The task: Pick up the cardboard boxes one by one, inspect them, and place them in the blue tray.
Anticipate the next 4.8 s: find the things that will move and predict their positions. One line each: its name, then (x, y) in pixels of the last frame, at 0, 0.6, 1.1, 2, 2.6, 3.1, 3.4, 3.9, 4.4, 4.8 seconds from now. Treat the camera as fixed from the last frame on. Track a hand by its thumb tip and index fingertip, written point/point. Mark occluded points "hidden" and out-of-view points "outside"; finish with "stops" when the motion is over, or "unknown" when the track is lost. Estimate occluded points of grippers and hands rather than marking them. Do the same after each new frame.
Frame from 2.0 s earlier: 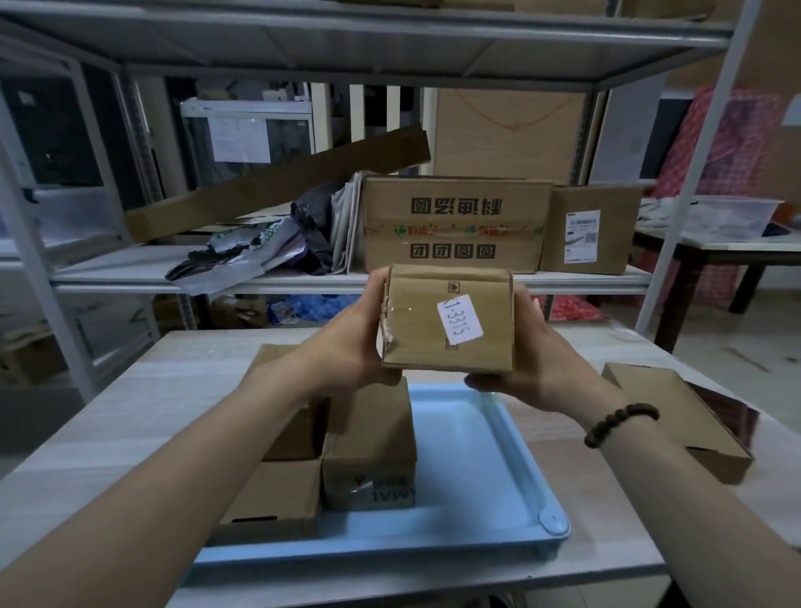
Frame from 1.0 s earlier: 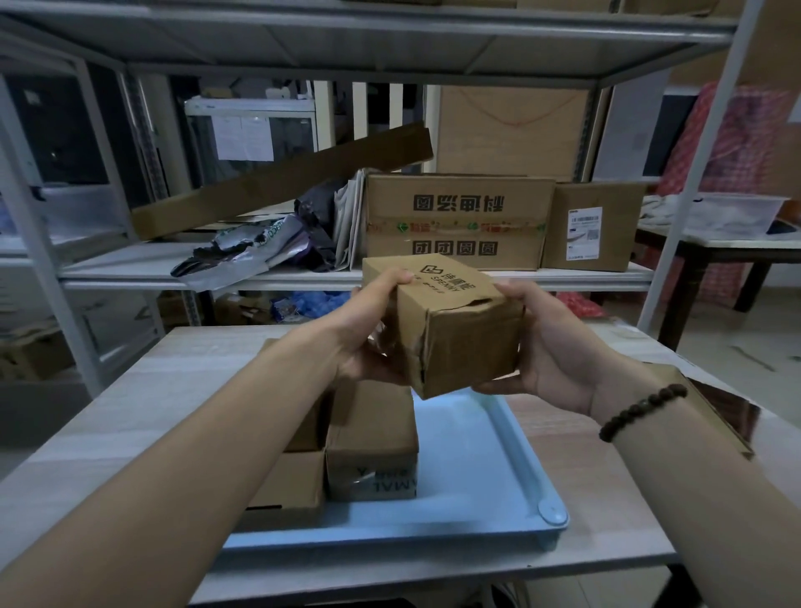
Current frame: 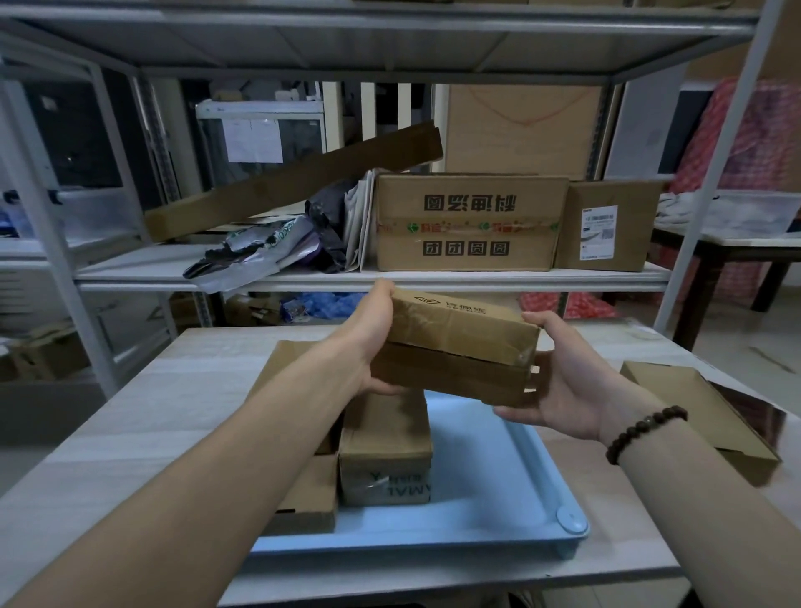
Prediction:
SPENNY printed cardboard box: (456, 346) (470, 335) (451, 300) (496, 269) (459, 295) (398, 382) (398, 389) stops
flat cardboard box with barcode label: (703, 416) (703, 416) (703, 416) (703, 416) (703, 416) (703, 416) (703, 416) (703, 409) (672, 376) (601, 305)
left hand: (396, 292)/(411, 316) (409, 378)/(412, 291) (428, 343)/(422, 231) (394, 233)/(415, 261) (424, 289)/(426, 261) (407, 327)/(381, 310) (505, 314)/(494, 304) (605, 412)/(601, 388) (640, 401)/(587, 369) (559, 302)/(536, 286)
right hand: (516, 319)/(496, 353) (523, 390)/(508, 308) (508, 343)/(515, 306) (484, 343)/(517, 280) (519, 295)/(500, 270) (437, 339)/(419, 369) (498, 358)/(510, 388) (656, 441)/(726, 424) (646, 415)/(727, 391) (626, 351)/(650, 314)

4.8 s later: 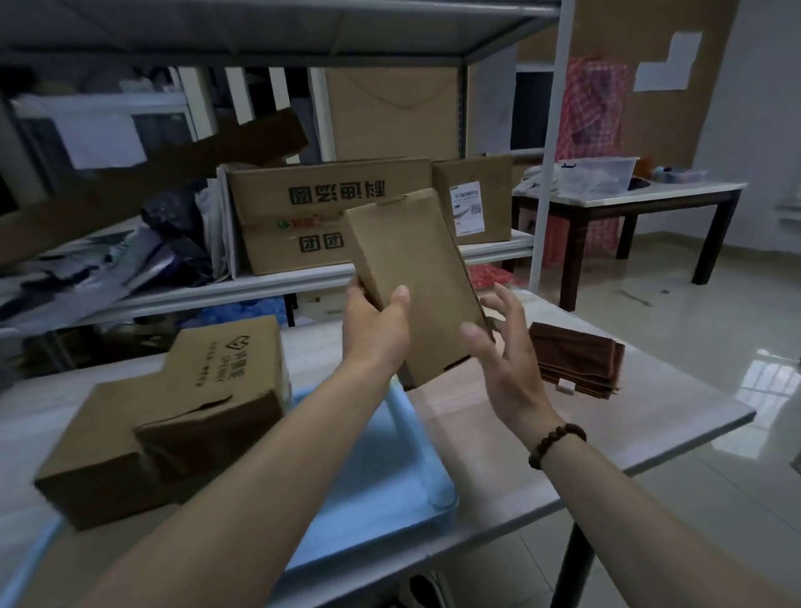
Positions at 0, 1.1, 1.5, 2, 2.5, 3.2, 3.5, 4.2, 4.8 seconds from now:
flat cardboard box with barcode label: (416, 286) (315, 299) (326, 301) (329, 306) (324, 302) (326, 318) (326, 307) (396, 295) (360, 317)
left hand: (401, 285)/(383, 273) (285, 275)/(283, 266) (296, 273)/(293, 266) (299, 274)/(294, 266) (294, 272)/(290, 266) (301, 284)/(298, 275) (302, 279)/(297, 270) (339, 329)/(329, 280) (335, 314)/(335, 304)
right hand: (459, 324)/(488, 283) (376, 287)/(367, 303) (387, 287)/(378, 304) (387, 291)/(378, 306) (382, 289)/(373, 303) (385, 298)/(377, 315) (389, 297)/(378, 313) (417, 287)/(392, 297) (396, 294)/(393, 270)

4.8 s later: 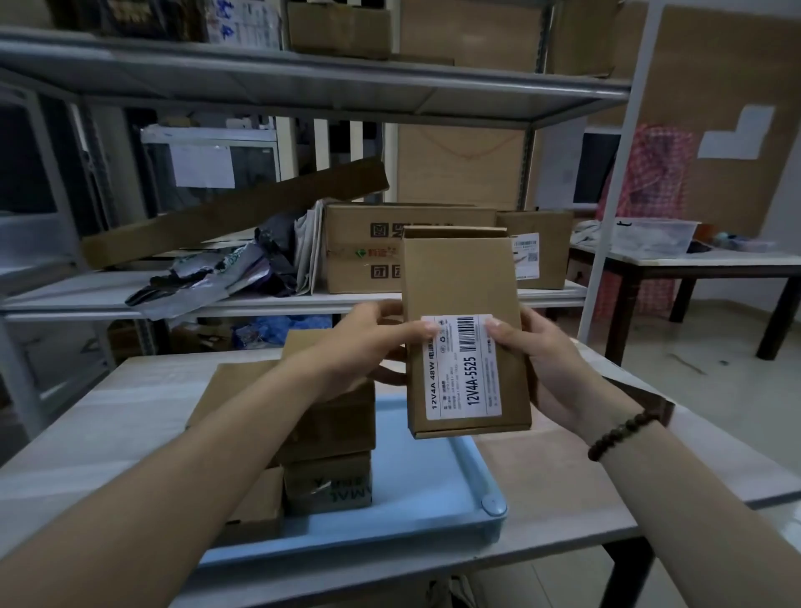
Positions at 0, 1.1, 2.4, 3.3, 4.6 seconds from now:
flat cardboard box with barcode label: (466, 332) (450, 329) (503, 288) (423, 296) (343, 341)
left hand: (438, 329)/(434, 322) (421, 289)/(417, 300) (434, 312)/(446, 259) (385, 302)/(381, 244) (284, 297)/(275, 311)
right hand: (484, 320)/(478, 302) (473, 329)/(465, 339) (481, 323)/(493, 275) (455, 290)/(463, 248) (350, 314)/(346, 326)

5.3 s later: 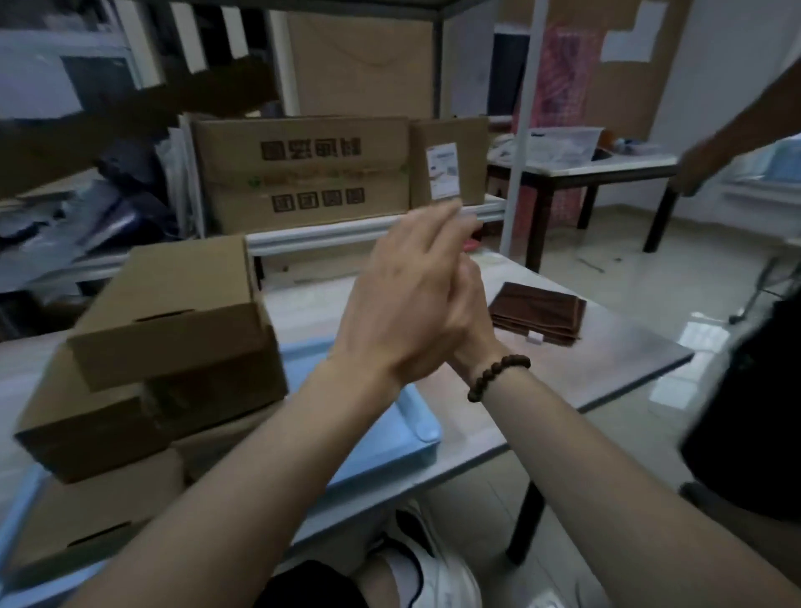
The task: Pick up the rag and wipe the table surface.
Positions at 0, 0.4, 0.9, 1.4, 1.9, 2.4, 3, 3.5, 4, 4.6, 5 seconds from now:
dark brown rag: (538, 312) (538, 312) (534, 307) (505, 325) (544, 316) (520, 321) (511, 345) (601, 334) (494, 380) (539, 320) (524, 309)
left hand: (457, 265)/(466, 223) (481, 359)/(472, 333) (471, 356)/(461, 331) (469, 353)/(461, 332) (465, 350)/(460, 332) (464, 351)/(457, 332) (463, 348)/(455, 334) (463, 351)/(457, 332) (464, 344)/(456, 331) stops
right hand: (414, 251)/(400, 261) (515, 339)/(514, 321) (529, 321)/(525, 320) (465, 329)/(479, 316) (510, 313)/(511, 307) (491, 329)/(488, 319) (491, 364)/(478, 352) (568, 337)/(563, 330) (455, 415)/(437, 408) (509, 325)/(507, 315) (503, 317)/(498, 311)

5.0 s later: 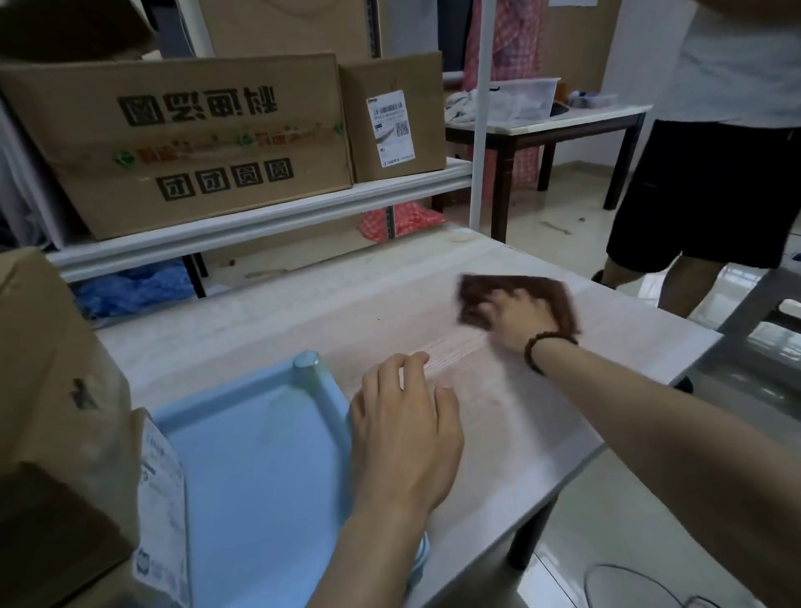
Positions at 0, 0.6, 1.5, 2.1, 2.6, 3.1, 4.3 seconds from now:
dark brown rag: (517, 307) (550, 325) (484, 388) (512, 353) (502, 375) (503, 389) (492, 281)
left hand: (439, 380)/(428, 349) (435, 382)/(424, 348) (423, 382)/(413, 353) (547, 332)/(496, 338) (518, 321)/(522, 334) (519, 290)/(504, 322) (394, 133)/(398, 124)
right hand: (486, 314)/(479, 305) (512, 325)/(512, 313) (453, 417)/(432, 403) (574, 255)/(478, 311) (547, 255)/(466, 304) (510, 268)/(482, 332) (528, 117)/(508, 115)

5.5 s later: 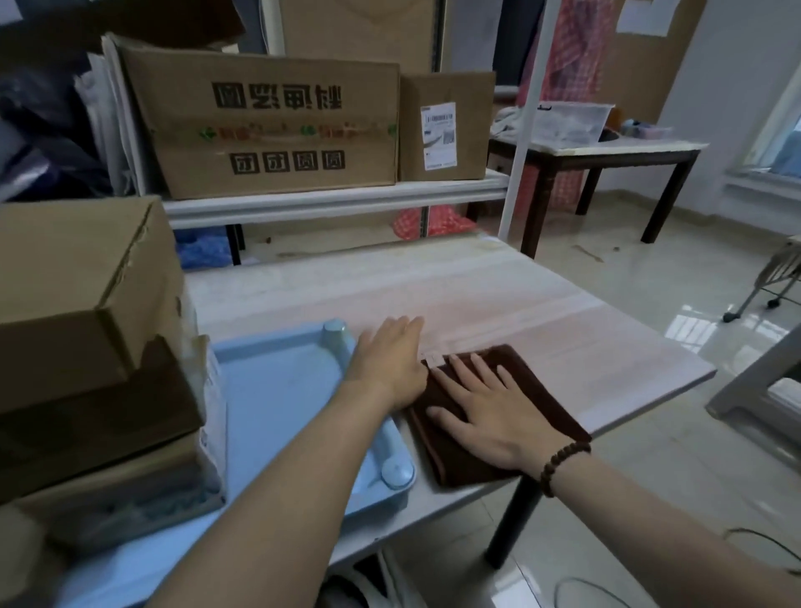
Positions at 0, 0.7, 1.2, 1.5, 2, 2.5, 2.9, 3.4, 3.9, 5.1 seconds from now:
dark brown rag: (494, 414) (584, 363) (544, 363) (530, 354) (557, 335) (483, 377) (529, 356) (482, 409) (514, 339) (483, 363)
left hand: (416, 358)/(421, 310) (430, 346)/(419, 315) (432, 347)/(418, 318) (429, 337)/(420, 316) (431, 336)/(422, 314) (436, 340)/(426, 318) (433, 338)/(420, 314) (429, 337)/(418, 313) (428, 334)/(418, 314) (433, 328)/(422, 296)
right hand: (430, 411)/(431, 365) (550, 341)/(544, 326) (507, 341)/(499, 324) (497, 333)/(487, 319) (530, 315)/(526, 299) (439, 366)/(422, 344) (491, 344)/(478, 322) (441, 407)/(421, 381) (481, 328)/(473, 313) (454, 337)/(463, 311)

